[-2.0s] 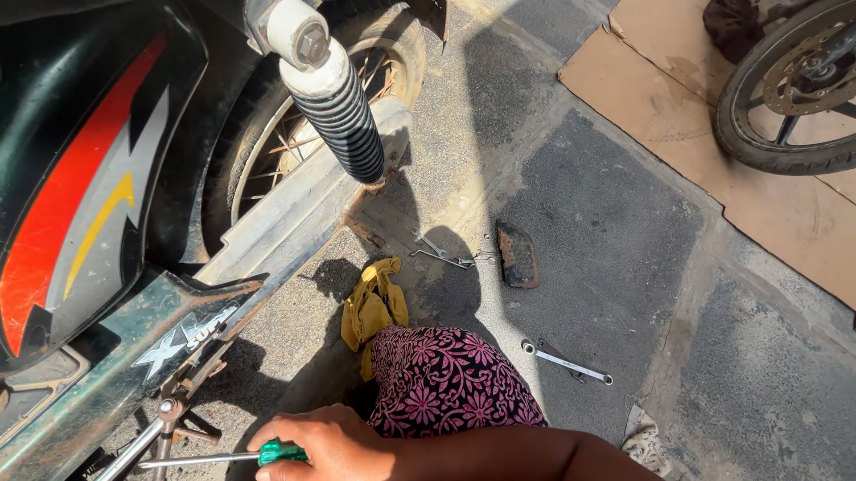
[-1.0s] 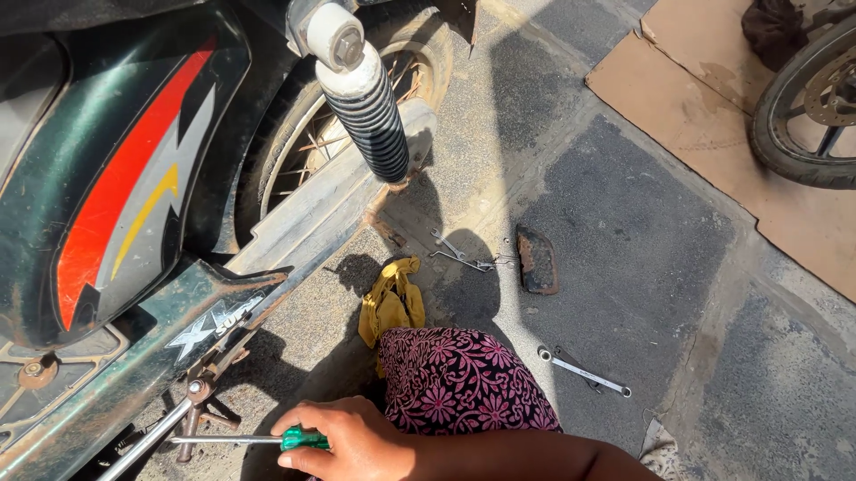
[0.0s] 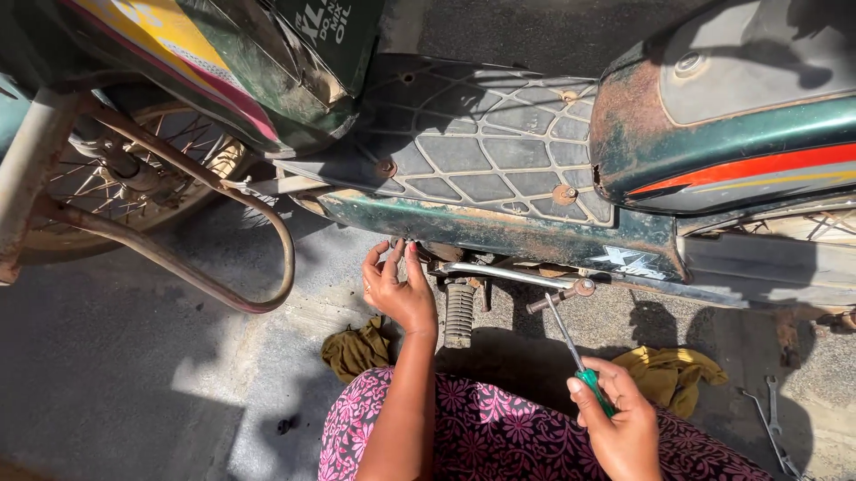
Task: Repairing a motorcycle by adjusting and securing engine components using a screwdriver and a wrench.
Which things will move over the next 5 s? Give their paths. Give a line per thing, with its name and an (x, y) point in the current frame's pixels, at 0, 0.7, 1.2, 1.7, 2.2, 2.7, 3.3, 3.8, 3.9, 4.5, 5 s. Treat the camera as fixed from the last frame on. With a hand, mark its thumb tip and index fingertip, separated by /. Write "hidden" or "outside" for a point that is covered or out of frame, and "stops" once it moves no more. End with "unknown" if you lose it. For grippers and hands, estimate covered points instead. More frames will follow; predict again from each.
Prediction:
green-handled screwdriver: (579, 365) (578, 367) (579, 370) (583, 369) (578, 368) (576, 359) (586, 358) (460, 337) (441, 323) (445, 301) (441, 302)
left hand: (414, 246)/(401, 241) (407, 245)/(399, 241) (403, 246)/(398, 244) (407, 247)/(399, 241) (405, 243)/(399, 242) (405, 247)/(393, 239) (415, 236)/(405, 230) (364, 283)/(358, 271) (365, 288)/(361, 276) (353, 299)/(353, 295) (351, 303)/(352, 298)
right hand: (574, 385)/(582, 363) (571, 386)/(579, 365) (574, 388)/(582, 366) (576, 388)/(584, 366) (571, 385)/(579, 363) (567, 376)/(576, 353) (578, 377)/(587, 354) (463, 352)/(464, 324) (446, 343)/(445, 311) (446, 318)/(450, 289) (438, 320)/(443, 292)

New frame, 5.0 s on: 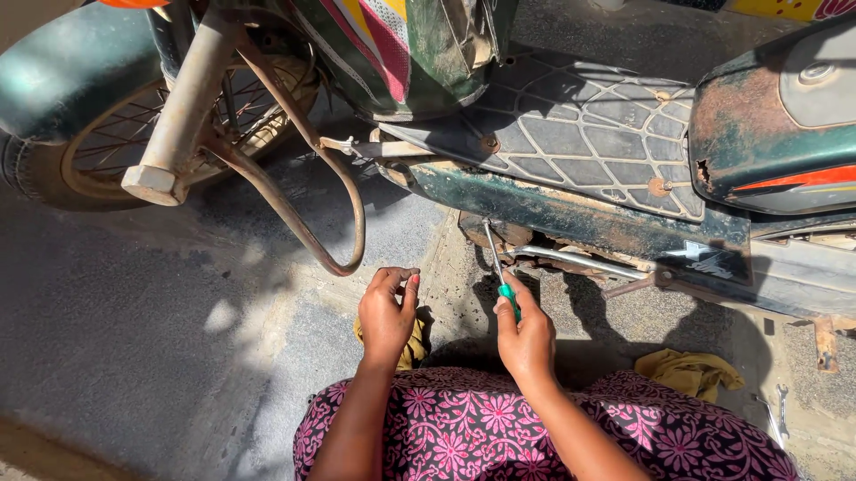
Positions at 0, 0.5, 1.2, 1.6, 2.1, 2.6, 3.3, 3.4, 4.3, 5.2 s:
green-handled screwdriver: (503, 283) (470, 291) (461, 296) (453, 298) (463, 280) (466, 295) (460, 294) (463, 294) (461, 295) (481, 288)
left hand: (416, 276)/(415, 273) (425, 292)/(428, 289) (434, 338)/(448, 359) (440, 335)/(450, 337) (442, 338)/(449, 300) (445, 337)/(461, 344) (447, 346)/(440, 328) (453, 352)/(444, 329) (452, 357)/(437, 334) (459, 356)/(463, 336)
right hand: (500, 300)/(505, 274) (460, 298)/(461, 292) (462, 286)/(444, 296) (455, 288)/(438, 295) (472, 263)/(450, 261) (477, 266)/(461, 272) (466, 279)/(453, 271) (471, 277)/(457, 272) (463, 281)/(454, 270) (482, 294)/(473, 283)

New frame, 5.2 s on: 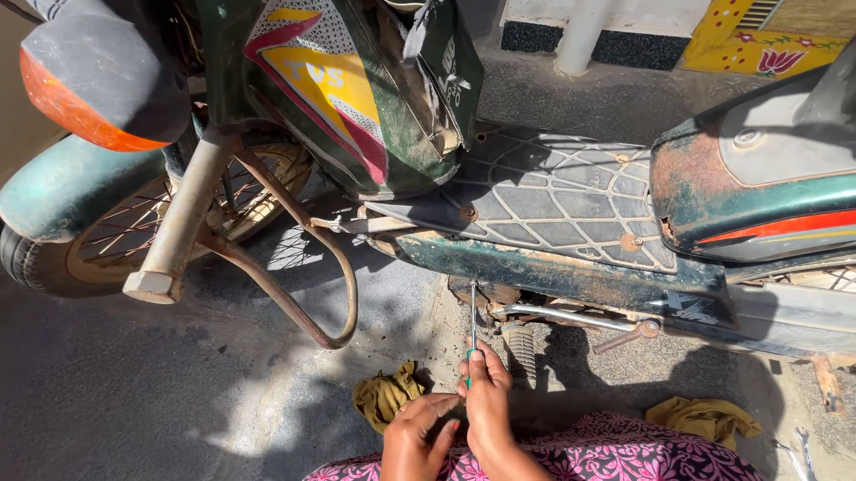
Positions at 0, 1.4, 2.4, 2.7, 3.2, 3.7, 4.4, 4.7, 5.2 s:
left hand: (453, 421)/(456, 399) (444, 361)/(453, 357) (471, 347)/(472, 366) (469, 350)/(479, 363) (483, 354)/(473, 355) (478, 348)/(476, 367) (469, 338)/(471, 359) (468, 342)/(479, 348) (478, 348)/(454, 348)
right hand: (473, 352)/(464, 341) (486, 343)/(476, 344) (485, 375)/(470, 395) (480, 370)/(467, 386) (469, 391)/(462, 391) (479, 383)/(465, 379) (462, 402)/(480, 360) (458, 399)/(478, 358) (469, 396)/(479, 356)

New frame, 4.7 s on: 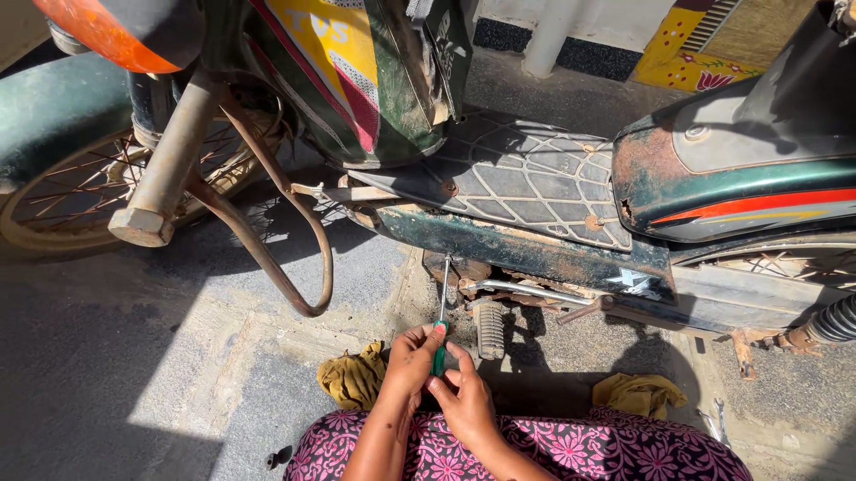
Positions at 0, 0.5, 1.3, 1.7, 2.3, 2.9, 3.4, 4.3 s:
left hand: (440, 326)/(450, 332) (452, 329)/(428, 330) (447, 330)/(442, 334) (446, 326)/(439, 333) (451, 328)/(439, 332) (421, 322)/(422, 318) (417, 322)/(418, 318) (417, 337)/(420, 368)
right hand: (430, 380)/(449, 341) (438, 379)/(448, 340) (438, 384)/(447, 342) (436, 379)/(452, 340) (450, 367)/(450, 345) (458, 322)/(444, 337) (452, 317)/(451, 325) (454, 304)/(440, 311)

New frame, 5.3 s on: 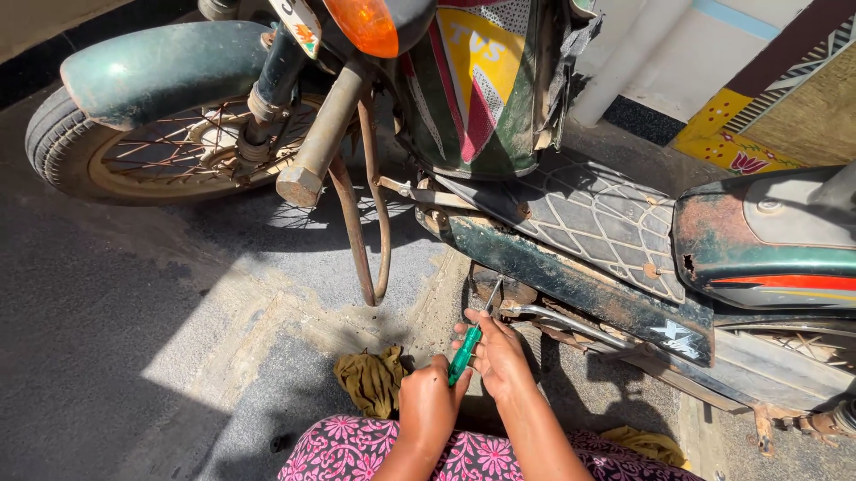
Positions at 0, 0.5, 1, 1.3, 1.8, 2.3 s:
left hand: (468, 373)/(446, 378) (475, 402)/(471, 407) (469, 380)/(451, 388) (453, 374)/(443, 358) (468, 377)/(475, 392) (484, 396)/(467, 383)
right hand: (482, 313)/(466, 314) (490, 314)/(476, 312) (493, 310)/(478, 305) (471, 320)/(463, 315) (480, 330)/(471, 319) (476, 340)/(473, 331)

